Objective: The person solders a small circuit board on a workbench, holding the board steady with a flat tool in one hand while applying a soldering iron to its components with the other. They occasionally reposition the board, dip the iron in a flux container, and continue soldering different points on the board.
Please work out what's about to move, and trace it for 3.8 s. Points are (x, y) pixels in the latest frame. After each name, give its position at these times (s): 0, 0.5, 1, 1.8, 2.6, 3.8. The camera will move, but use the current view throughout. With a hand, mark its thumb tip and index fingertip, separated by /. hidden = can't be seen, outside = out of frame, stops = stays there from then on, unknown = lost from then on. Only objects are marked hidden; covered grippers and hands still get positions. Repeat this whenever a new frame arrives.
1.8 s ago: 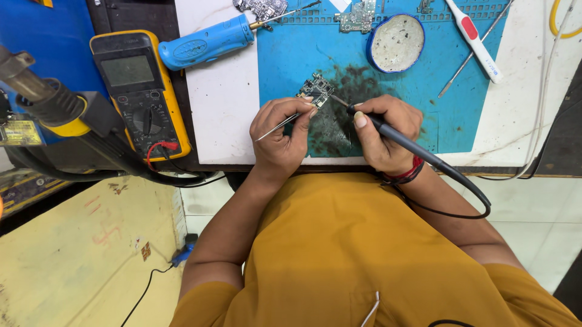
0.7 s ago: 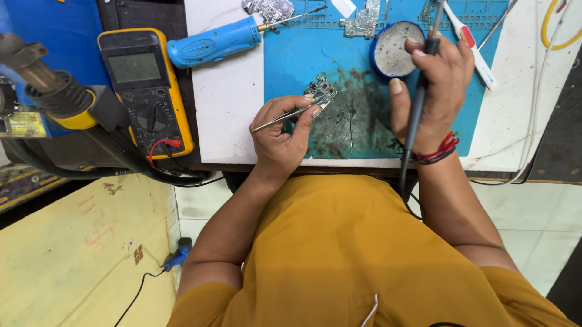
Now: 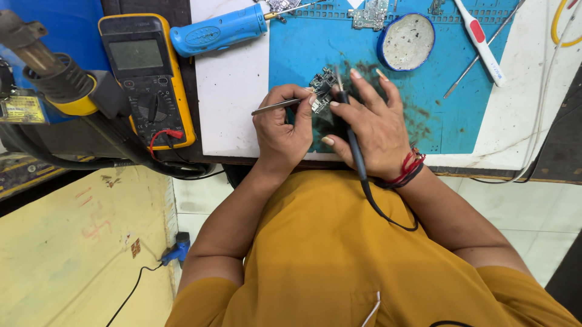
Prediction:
dark grey soldering iron: (353, 139) (389, 135) (400, 148) (395, 153) (392, 151) (391, 150)
right hand: (325, 136)/(336, 104) (364, 126)/(375, 93) (363, 116)/(365, 113) (356, 118)/(359, 115) (353, 117)/(355, 112) (354, 117)/(356, 111)

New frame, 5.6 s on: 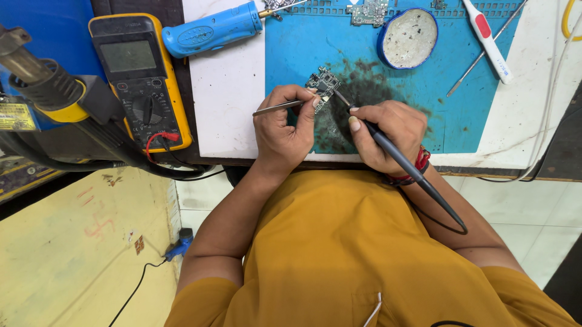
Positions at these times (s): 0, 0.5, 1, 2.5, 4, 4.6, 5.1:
small green circuit board: (321, 88) (321, 88) (321, 88) (328, 99) stops
dark grey soldering iron: (393, 153) (392, 153) (390, 152) (364, 132) (387, 155) stops
right hand: (356, 117)/(360, 115) (355, 118)/(357, 113) (353, 118)/(356, 113) (340, 123)/(351, 85) (354, 120)/(352, 114) stops

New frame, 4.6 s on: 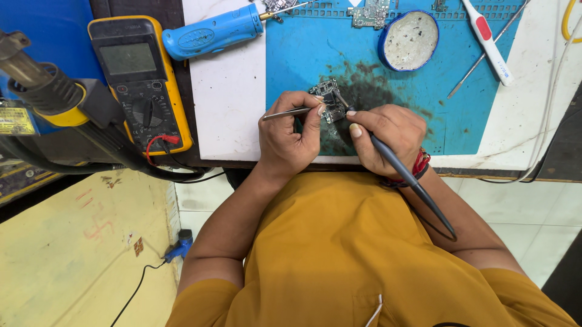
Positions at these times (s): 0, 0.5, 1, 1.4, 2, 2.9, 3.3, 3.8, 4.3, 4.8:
dark grey soldering iron: (389, 156) (389, 156) (388, 156) (390, 157) (391, 156) (394, 157) (395, 157) (395, 159) (393, 157) (379, 142)
left hand: (321, 105)/(313, 103) (320, 104)/(314, 103) (321, 103)/(313, 102) (318, 104)/(311, 102) (314, 102)/(304, 100) stops
right hand: (356, 123)/(353, 115) (354, 123)/(353, 115) (354, 122)/(353, 113) (355, 123)/(354, 115) (356, 123)/(354, 115) (357, 123)/(355, 116) (359, 123)/(356, 118) (359, 123)/(355, 118) (359, 124)/(356, 117) (346, 128)/(355, 101)

